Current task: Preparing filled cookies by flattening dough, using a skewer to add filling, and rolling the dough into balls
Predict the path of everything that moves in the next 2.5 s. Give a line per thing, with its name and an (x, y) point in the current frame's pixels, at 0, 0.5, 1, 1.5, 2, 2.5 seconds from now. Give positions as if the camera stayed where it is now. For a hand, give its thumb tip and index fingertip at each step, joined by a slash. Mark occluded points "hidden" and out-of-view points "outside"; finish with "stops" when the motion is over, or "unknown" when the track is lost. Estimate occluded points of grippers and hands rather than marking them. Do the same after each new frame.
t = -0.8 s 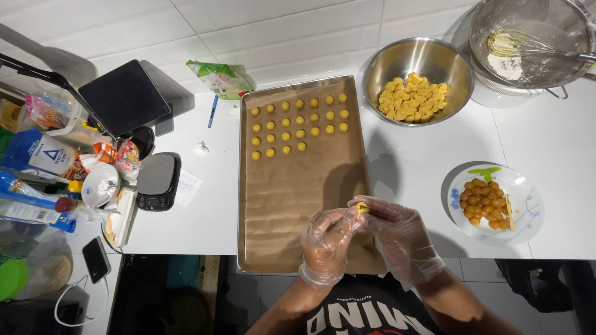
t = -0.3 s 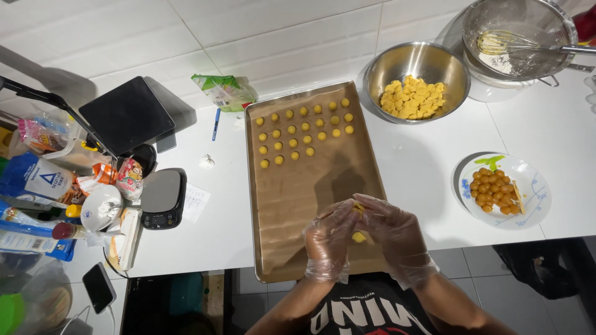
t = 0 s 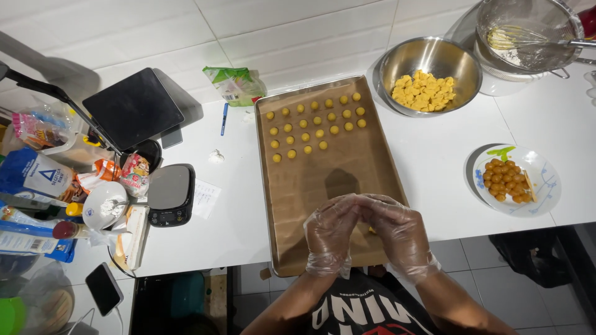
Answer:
small piece of yellow cookie dough: (374, 204) (347, 215) (344, 213) (341, 208) (341, 209) (342, 200)
left hand: (362, 209)/(355, 196) (348, 213)/(345, 199) (348, 211)/(343, 197) (347, 208)/(344, 195) (340, 205)/(342, 196) (343, 206)/(344, 195)
right hand: (364, 217)/(357, 200) (352, 218)/(347, 205) (348, 220)/(344, 204) (336, 222)/(341, 199) (343, 218)/(343, 203) (341, 219)/(339, 208)

